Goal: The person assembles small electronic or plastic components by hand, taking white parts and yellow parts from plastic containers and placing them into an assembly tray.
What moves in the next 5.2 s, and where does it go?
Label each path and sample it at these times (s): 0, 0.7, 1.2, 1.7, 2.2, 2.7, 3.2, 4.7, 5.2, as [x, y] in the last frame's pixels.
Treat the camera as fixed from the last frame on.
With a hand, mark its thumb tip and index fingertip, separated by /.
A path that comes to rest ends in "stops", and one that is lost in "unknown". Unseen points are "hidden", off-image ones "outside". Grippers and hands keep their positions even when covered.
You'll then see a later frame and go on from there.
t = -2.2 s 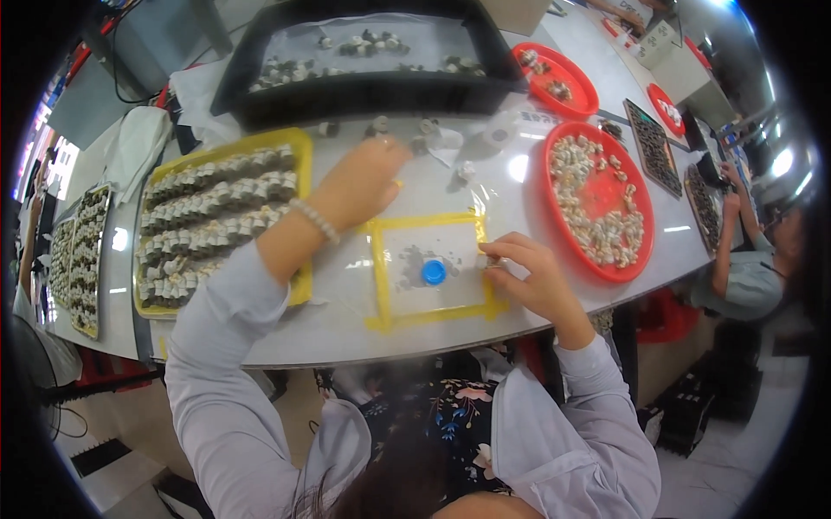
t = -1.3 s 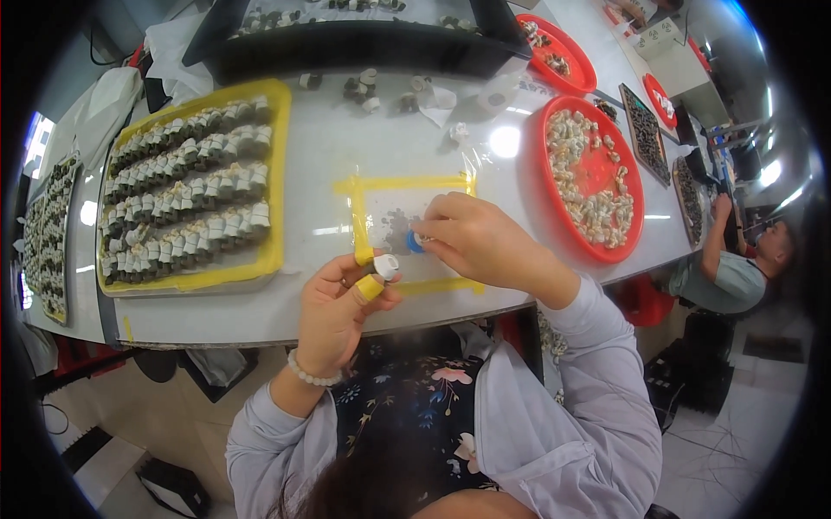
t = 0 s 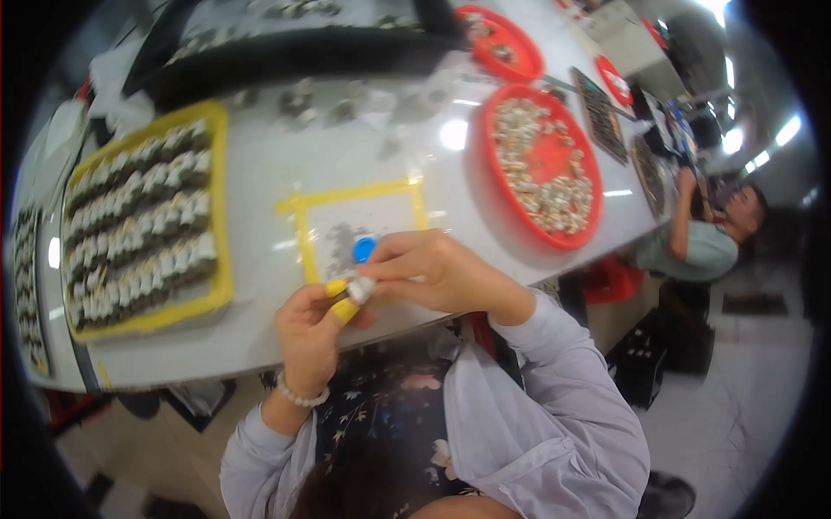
white and dark figurine body: [356, 292] [368, 296] [203, 303] [200, 301] [196, 299] stops
small white figurine head: [369, 283] [382, 280] [211, 287] stops
white and dark figurine body: hidden hidden hidden hidden [310, 127] [296, 286] [322, 294] [347, 296] [322, 305]
small white figurine head: hidden hidden [414, 224] [403, 241] [405, 248] [365, 250] [373, 247] [359, 289] [336, 288]
left hand: [350, 302]/[346, 287] [353, 321]/[346, 282] [189, 328]/[188, 299] [251, 193]/[267, 158] [301, 147]/[312, 126] [285, 289]/[288, 261] [307, 299]/[315, 272] [335, 299]/[348, 289] [316, 314]/[310, 292]
right hand: [381, 285]/[363, 267] [553, 180]/[551, 172] [424, 231]/[417, 212] [421, 254]/[411, 239] [417, 258]/[411, 240] [388, 258]/[373, 245] [389, 255]/[374, 239] [372, 299]/[356, 279] [525, 192]/[522, 172]

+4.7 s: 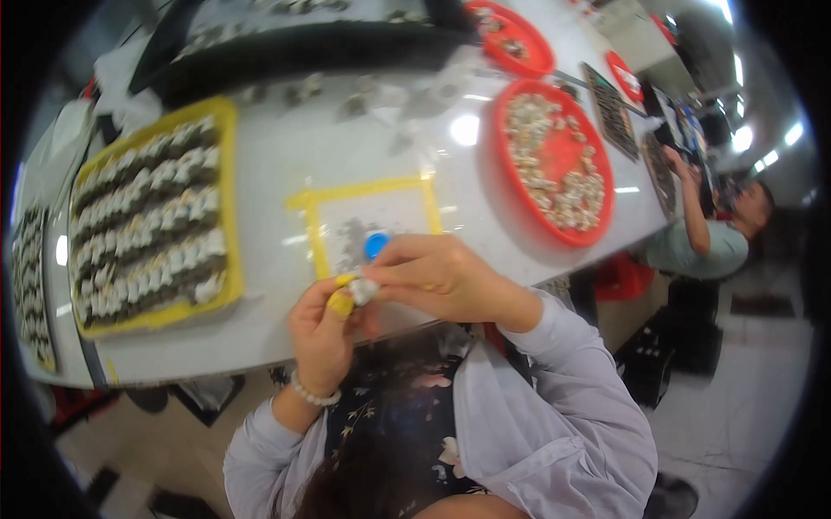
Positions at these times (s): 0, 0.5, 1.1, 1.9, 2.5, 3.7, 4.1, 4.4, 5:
white and dark figurine body: [357, 292] [329, 301] [165, 321] hidden hidden [167, 308] stops
small white figurine head: [370, 285] [343, 284] [173, 308] hidden hidden [176, 299] stops
white and dark figurine body: [296, 95] [296, 95] [296, 95] [296, 95] [304, 153] [345, 282] [346, 282] [350, 280] [357, 279]
small white figurine head: hidden hidden [498, 200] [422, 242] [414, 235] [380, 245] [378, 246] [389, 239] [374, 268]
left hand: [346, 296]/[358, 285] [326, 310]/[320, 288] [152, 341]/[146, 323] [200, 223]/[199, 183] [290, 146]/[301, 137] [337, 295]/[335, 267] [337, 296]/[331, 272] [347, 296]/[340, 269] [351, 294]/[346, 270]
right hand: [383, 296]/[367, 275] [536, 188]/[533, 168] [505, 199]/[499, 178] [441, 249]/[431, 230] [443, 252]/[419, 236] [395, 260]/[384, 241] [395, 259]/[383, 242] [397, 253]/[387, 227] [388, 278]/[369, 252]

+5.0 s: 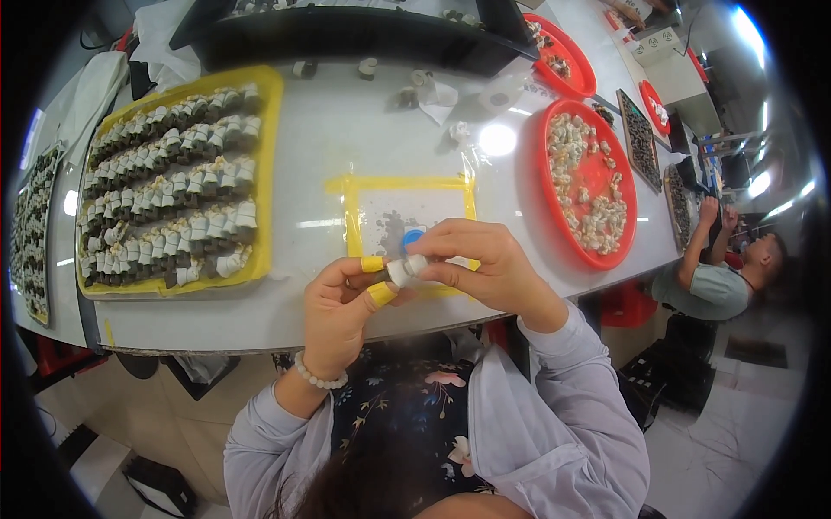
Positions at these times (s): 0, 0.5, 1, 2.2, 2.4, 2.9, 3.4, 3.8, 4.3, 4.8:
white and dark figurine body: [396, 272] [401, 280] [401, 283] [144, 295] [154, 285] hidden hidden hidden [151, 283] [151, 283]
small white figurine head: [415, 263] [415, 274] [420, 275] [151, 282] [164, 274] hidden hidden hidden [161, 274] [161, 274]
white and dark figurine body: [304, 69] [304, 69] [304, 69] [304, 69] [304, 69] [304, 69] [312, 74] [350, 274] [385, 275] [393, 273]
small white figurine head: hidden hidden hidden [460, 235] [461, 234] [456, 235] [455, 238] [418, 239] [423, 239] [419, 263]
left hand: [386, 286]/[384, 262] [390, 292]/[386, 274] [384, 293]/[378, 272] [140, 312]/[135, 291] [145, 301]/[142, 278] [223, 147]/[233, 111] [304, 92]/[316, 72] [343, 291]/[337, 249] [384, 299]/[373, 266] [387, 295]/[378, 264]
right hand: [427, 276]/[413, 247] [428, 283]/[413, 260] [441, 280]/[431, 260] [477, 243]/[469, 225] [480, 244]/[471, 226] [469, 245]/[463, 225] [459, 247]/[454, 228] [434, 251]/[423, 239] [440, 250]/[426, 234] [434, 271]/[417, 246]

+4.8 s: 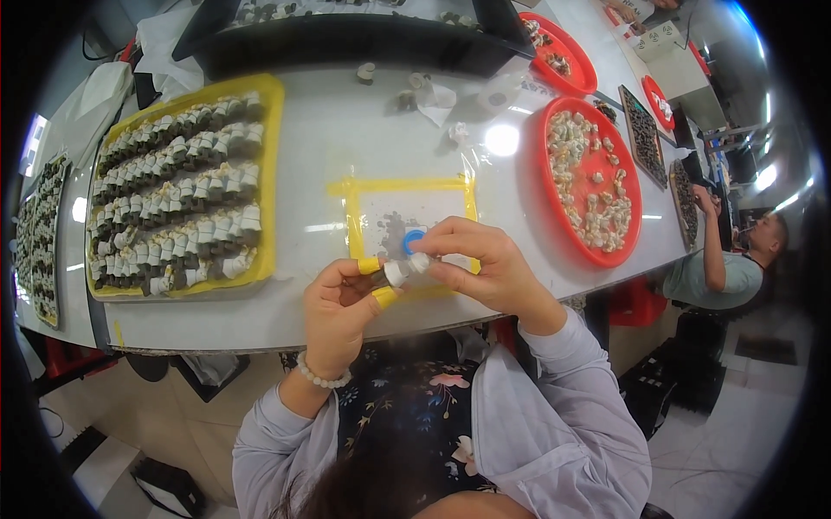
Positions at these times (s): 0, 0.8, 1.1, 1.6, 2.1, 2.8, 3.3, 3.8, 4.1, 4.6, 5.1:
white and dark figurine body: [393, 272] [410, 276] [263, 266] [137, 217] [170, 229] hidden hidden hidden hidden hidden hidden
small white figurine head: [418, 262] [423, 270] [279, 253] [225, 235] [185, 221] hidden hidden hidden hidden hidden hidden
white and dark figurine body: [406, 100] [406, 100] [406, 100] [406, 100] [406, 100] [403, 82] [353, 215] [363, 264] [366, 270] [355, 278] [371, 277]
small white figurine head: hidden hidden hidden hidden hidden hidden [544, 196] [460, 237] [458, 239] [416, 242] hidden
left hand: [388, 294]/[378, 264] [400, 296]/[394, 271] [259, 284]/[246, 255] [141, 227]/[135, 204] [148, 249]/[151, 222] [382, 106]/[398, 93] [325, 220]/[347, 189] [339, 260]/[355, 242] [351, 277]/[356, 250] [339, 275]/[352, 261] [356, 276]/[369, 259]
right hand: [433, 270]/[416, 245] [441, 280]/[419, 257] [514, 245]/[509, 209] [556, 231]/[551, 200] [558, 223]/[556, 195] [601, 207]/[603, 193] [548, 207]/[550, 187] [469, 246]/[463, 230] [465, 249]/[462, 228] [434, 255]/[421, 238] [435, 255]/[424, 242]

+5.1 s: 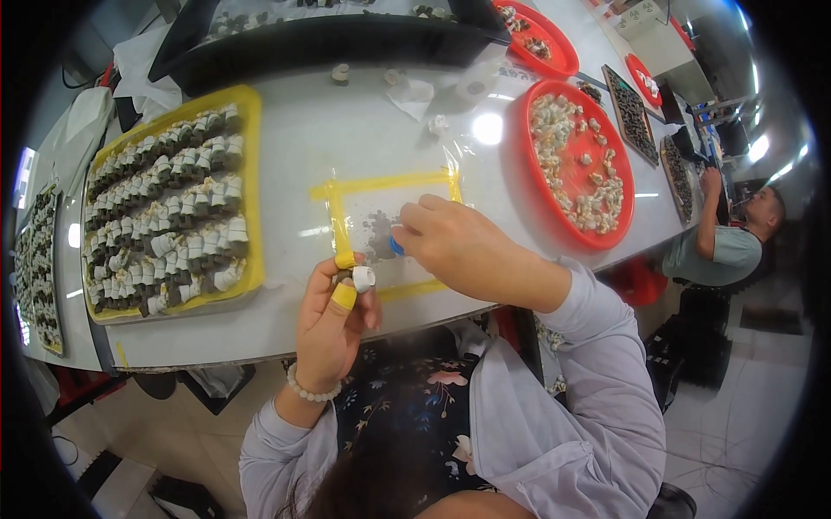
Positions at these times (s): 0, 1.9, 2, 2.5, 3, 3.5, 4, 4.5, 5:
white and dark figurine body: [361, 278] [387, 280] [393, 278] [385, 285] [136, 213] hidden hidden hidden hidden
small white figurine head: hidden [406, 274] [412, 272] [402, 271] [148, 196] hidden hidden hidden hidden
white and dark figurine body: [340, 74] [340, 74] [340, 74] [340, 74] [340, 74] [340, 74] [341, 75] [332, 205] [359, 274]
small white figurine head: hidden hidden hidden hidden [454, 222] [452, 225] [456, 233] [405, 239] [399, 241]
left hand: [345, 277]/[358, 259] [382, 289]/[375, 267] [384, 293]/[376, 268] [375, 309]/[362, 276] [133, 233]/[126, 211] [145, 193]/[143, 156] [341, 88]/[339, 74] [332, 222]/[328, 189] [358, 290]/[355, 252]
right hand: [425, 250]/[412, 238] [537, 190]/[533, 169] [582, 161]/[583, 147] [497, 211]/[486, 191] [467, 233]/[458, 213] [464, 232]/[458, 213] [468, 240]/[462, 223] [420, 247]/[410, 233] [424, 250]/[412, 240]

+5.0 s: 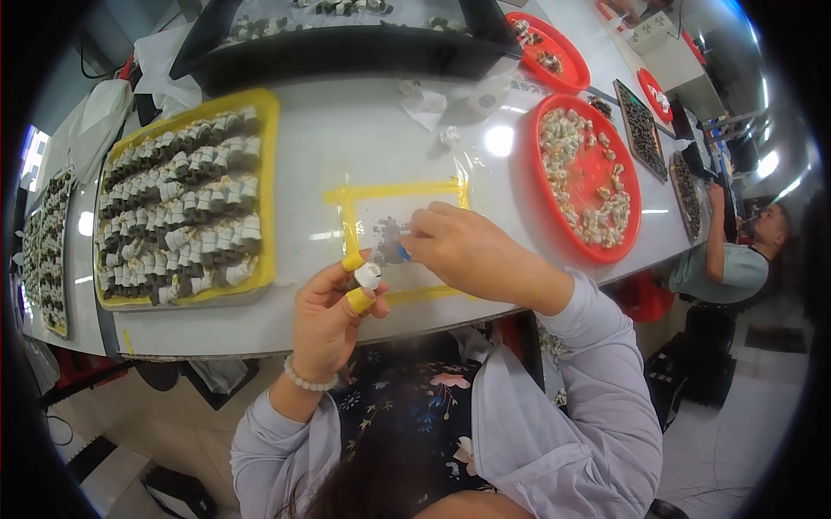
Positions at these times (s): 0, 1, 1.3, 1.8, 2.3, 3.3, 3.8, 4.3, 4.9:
white and dark figurine body: [367, 276] [402, 279] [404, 281] [396, 284] [275, 283] hidden hidden hidden hidden
small white figurine head: [408, 247] [415, 272] [416, 276] [412, 278] [290, 271] hidden hidden hidden hidden
white and dark figurine body: [410, 88] [410, 88] [410, 88] [410, 88] [410, 88] [410, 88] [384, 96] [311, 239] [372, 277]
small white figurine head: hidden hidden hidden hidden [487, 225] [463, 236] [454, 234] [420, 248] [408, 247]
left hand: [365, 292]/[365, 255] [391, 290]/[387, 270] [394, 293]/[390, 277] [389, 301]/[380, 267] [276, 300]/[256, 268] [315, 122]/[340, 96] [373, 107]/[381, 95] [314, 235]/[336, 216] [362, 282]/[369, 255]
right hand: [432, 256]/[420, 246] [427, 280]/[411, 257] [428, 279]/[412, 259] [603, 189]/[603, 184] [495, 226]/[490, 209] [467, 252]/[467, 224] [461, 246]/[461, 224] [435, 256]/[424, 241] [430, 257]/[422, 246]

